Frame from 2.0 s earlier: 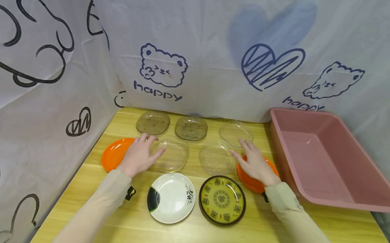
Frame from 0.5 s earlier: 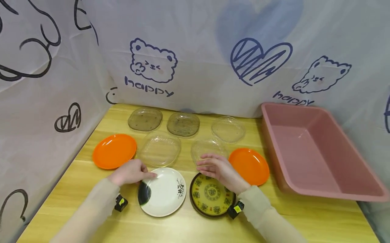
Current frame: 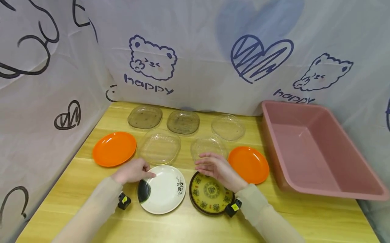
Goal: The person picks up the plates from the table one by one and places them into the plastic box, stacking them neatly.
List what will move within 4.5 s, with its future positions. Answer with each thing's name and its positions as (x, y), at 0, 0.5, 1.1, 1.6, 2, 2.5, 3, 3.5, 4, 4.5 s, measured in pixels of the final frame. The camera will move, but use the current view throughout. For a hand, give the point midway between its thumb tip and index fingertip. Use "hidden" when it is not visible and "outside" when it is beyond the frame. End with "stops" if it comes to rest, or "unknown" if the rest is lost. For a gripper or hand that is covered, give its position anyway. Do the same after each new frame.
white plate with dark green patch: (161, 190) (161, 190) (161, 186) (170, 176) (182, 168) (198, 158) (206, 156) (213, 155) (217, 154) (223, 152)
left hand: (152, 174) (153, 173) (158, 166) (165, 156) (174, 151) (182, 147) (190, 144) (195, 143) (200, 143) (201, 139)
right hand: (199, 156) (199, 156) (200, 156) (204, 153) (211, 151) (217, 148) (218, 148) (223, 150) (227, 150) (233, 147)

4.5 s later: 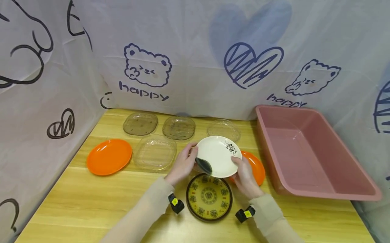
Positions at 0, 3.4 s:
white plate with dark green patch: (218, 157) (293, 145)
left hand: (197, 144) (276, 181)
right hand: (228, 151) (299, 141)

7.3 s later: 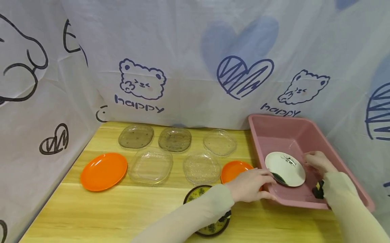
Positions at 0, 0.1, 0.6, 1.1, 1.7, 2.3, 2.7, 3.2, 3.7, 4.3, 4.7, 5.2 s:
yellow patterned plate with brown rim: (203, 205) (203, 205) (203, 205) (203, 205) (203, 205) (206, 212) (206, 212) (207, 211) (206, 211) (200, 209) (198, 209) (197, 206)
left hand: (271, 187) (269, 182) (236, 169) (213, 171) (193, 180) (192, 191) (192, 191) (191, 190) (190, 189) (187, 187) (187, 187) (188, 182)
right hand: (296, 155) (296, 150) (276, 135) (249, 147) (224, 164) (220, 169) (218, 170) (218, 171) stops

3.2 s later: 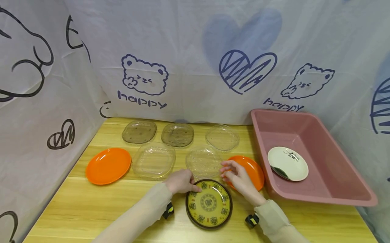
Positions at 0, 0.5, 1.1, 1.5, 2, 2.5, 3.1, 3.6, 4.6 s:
yellow patterned plate with brown rim: (208, 202) (207, 202) (202, 201) (200, 200) (199, 198) (197, 186) (202, 170) (205, 166) (213, 163)
left hand: (194, 185) (193, 183) (189, 182) (189, 181) (191, 177) (188, 168) (188, 158) (189, 156) (196, 152)
right hand: (220, 166) (219, 167) (218, 167) (217, 167) (218, 167) (219, 161) (220, 157) (219, 155) (224, 155)

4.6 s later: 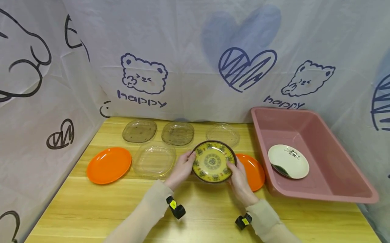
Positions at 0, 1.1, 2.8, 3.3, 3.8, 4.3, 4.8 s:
yellow patterned plate with brown rim: (213, 161) (220, 157) hidden hidden hidden (294, 147) (292, 155)
left hand: (196, 150) (194, 149) (249, 157) (272, 180) stops

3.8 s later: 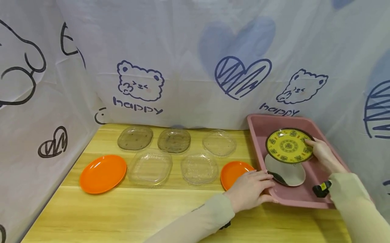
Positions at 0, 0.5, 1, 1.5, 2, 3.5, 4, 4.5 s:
yellow patterned plate with brown rim: hidden (290, 153) (289, 161) (288, 164) hidden hidden hidden (288, 169)

